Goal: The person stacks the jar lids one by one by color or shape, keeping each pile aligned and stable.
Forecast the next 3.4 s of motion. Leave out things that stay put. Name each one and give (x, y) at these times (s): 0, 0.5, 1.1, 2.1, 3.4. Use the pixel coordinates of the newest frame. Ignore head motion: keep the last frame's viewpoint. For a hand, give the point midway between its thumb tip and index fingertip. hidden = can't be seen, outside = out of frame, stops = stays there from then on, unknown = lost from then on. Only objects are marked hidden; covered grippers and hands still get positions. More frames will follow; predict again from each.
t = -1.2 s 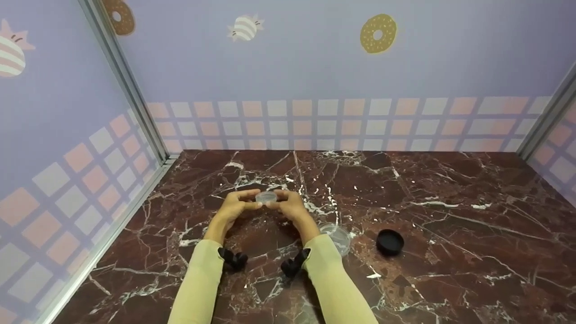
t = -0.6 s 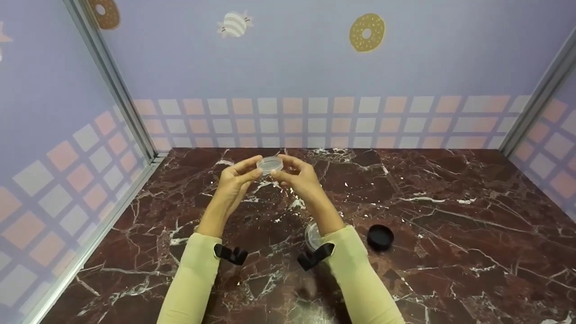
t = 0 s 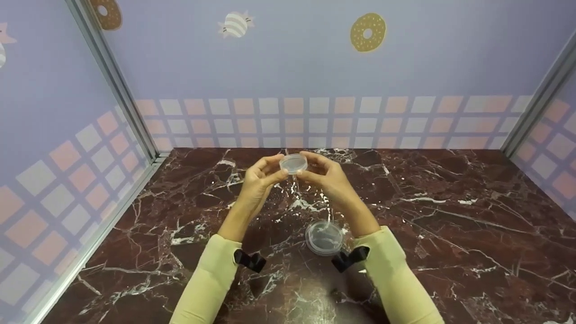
small clear plastic lid: (293, 164) (311, 181) (319, 192) (322, 212) (324, 233)
left hand: (283, 161) (302, 177) (312, 190) (315, 211) (318, 230)
right hand: (296, 159) (313, 178) (320, 188) (324, 209) (328, 229)

